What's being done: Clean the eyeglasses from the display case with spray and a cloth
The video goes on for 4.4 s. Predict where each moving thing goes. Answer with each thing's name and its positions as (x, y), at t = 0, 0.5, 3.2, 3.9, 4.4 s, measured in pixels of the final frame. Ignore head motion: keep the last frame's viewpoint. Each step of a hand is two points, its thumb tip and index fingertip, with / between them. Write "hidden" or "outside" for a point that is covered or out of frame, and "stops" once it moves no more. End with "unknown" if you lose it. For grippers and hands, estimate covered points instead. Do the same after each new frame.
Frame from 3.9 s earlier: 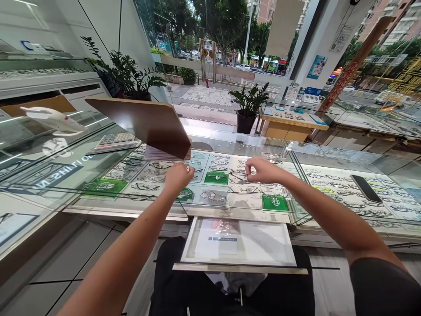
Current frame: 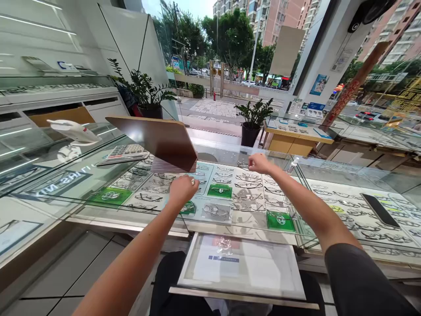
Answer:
thin rimless eyeglasses with tag: hidden hidden hidden (247, 154) (245, 163)

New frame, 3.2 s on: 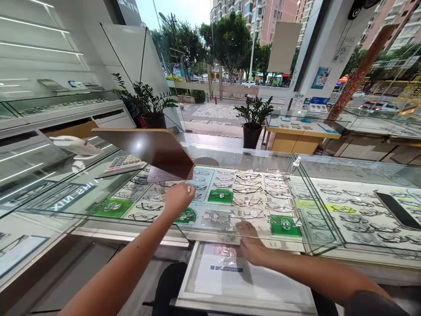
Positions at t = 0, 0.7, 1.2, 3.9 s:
thin rimless eyeglasses with tag: hidden (244, 156) (244, 165) (247, 166)

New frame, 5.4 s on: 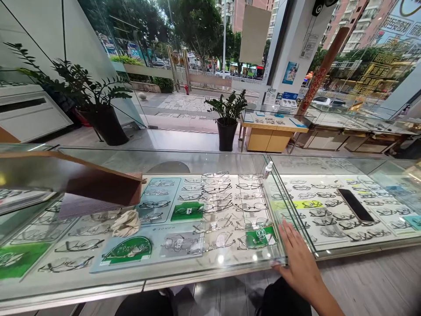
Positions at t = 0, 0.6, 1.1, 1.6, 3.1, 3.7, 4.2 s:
right hand: (273, 257)/(280, 225) (272, 257)/(280, 225) (274, 256)/(281, 225) (272, 261)/(277, 227) (245, 209)/(247, 208) (215, 195)/(218, 195) (215, 186)/(217, 187)

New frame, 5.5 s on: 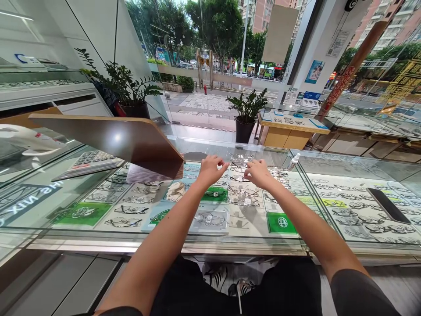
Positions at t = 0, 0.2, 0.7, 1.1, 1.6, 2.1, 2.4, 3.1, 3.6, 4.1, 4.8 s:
thin metal-framed eyeglasses: hidden hidden hidden hidden hidden hidden hidden (306, 166) (294, 158) (246, 159) (247, 158)
left hand: (228, 164)/(222, 169) (228, 164)/(222, 169) (228, 163)/(223, 169) (229, 164)/(223, 170) (229, 164)/(224, 170) (231, 163)/(225, 169) (233, 165)/(227, 170) (285, 200)/(282, 199) (265, 177)/(260, 178) (242, 162)/(238, 164) (243, 161)/(238, 165)
right hand: (245, 176)/(246, 179) (244, 173)/(246, 176) (241, 191)/(245, 192) (244, 186)/(246, 189) (241, 189)/(245, 189) (246, 192)/(247, 195) (248, 186)/(248, 190) (300, 160)/(297, 166) (288, 151)/(282, 158) (250, 165)/(248, 166) (256, 163)/(255, 166)

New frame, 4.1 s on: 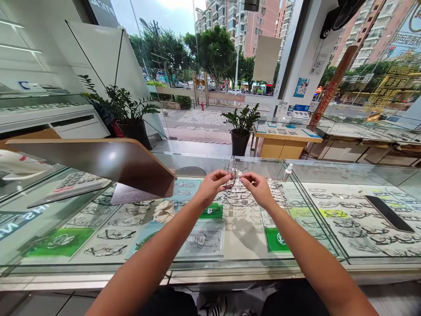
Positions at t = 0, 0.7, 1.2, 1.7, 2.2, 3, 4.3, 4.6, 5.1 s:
thin metal-framed eyeglasses: (236, 173) (238, 172) (238, 172) (237, 172) (231, 172) (240, 177) (262, 161) (311, 152) (331, 150)
left hand: (232, 177)/(229, 178) (234, 176)/(230, 180) (234, 178)/(230, 181) (232, 176)/(229, 179) (225, 170)/(222, 173) (239, 184)/(237, 189) (189, 205)/(188, 202) (258, 183)/(258, 182) (293, 172)/(289, 170)
right hand: (241, 179)/(240, 181) (247, 176)/(248, 179) (251, 177)/(252, 166) (242, 185)/(239, 180) (243, 183)/(243, 186) (235, 190)/(234, 188) (255, 175)/(249, 175) (306, 156)/(297, 154) (318, 156)/(309, 153)

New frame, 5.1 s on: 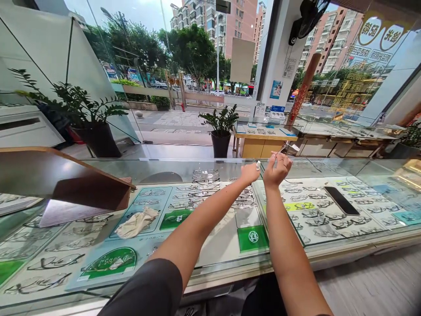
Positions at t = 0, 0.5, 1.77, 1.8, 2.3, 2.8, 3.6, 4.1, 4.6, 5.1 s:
beige cleaning cloth: (137, 222) (137, 222) (137, 222) (137, 222) (137, 222) (137, 222) (137, 222) (137, 222) (137, 222) (160, 214)
small white spray bottle: (258, 166) (195, 165) (172, 197) (172, 197) (173, 197) (178, 200) (158, 182) (155, 181) (150, 185) (150, 185)
thin metal-framed eyeglasses: (287, 150) (259, 149) (183, 208) (183, 209) (185, 182) (192, 185) (218, 168) stops
left hand: (261, 172)/(258, 171) (202, 166)/(200, 165) (176, 185)/(176, 201) (176, 185)/(175, 201) (184, 193)/(180, 206) (189, 196)/(190, 205) (164, 188)/(162, 185) (161, 184)/(155, 177) (148, 225)/(160, 214) (159, 209)/(153, 211)
right hand: (276, 156)/(270, 153) (248, 161)/(241, 160) (180, 202)/(175, 212) (179, 202)/(175, 212) (192, 191)/(185, 199) (193, 188)/(187, 194) (209, 178)/(204, 182) stops

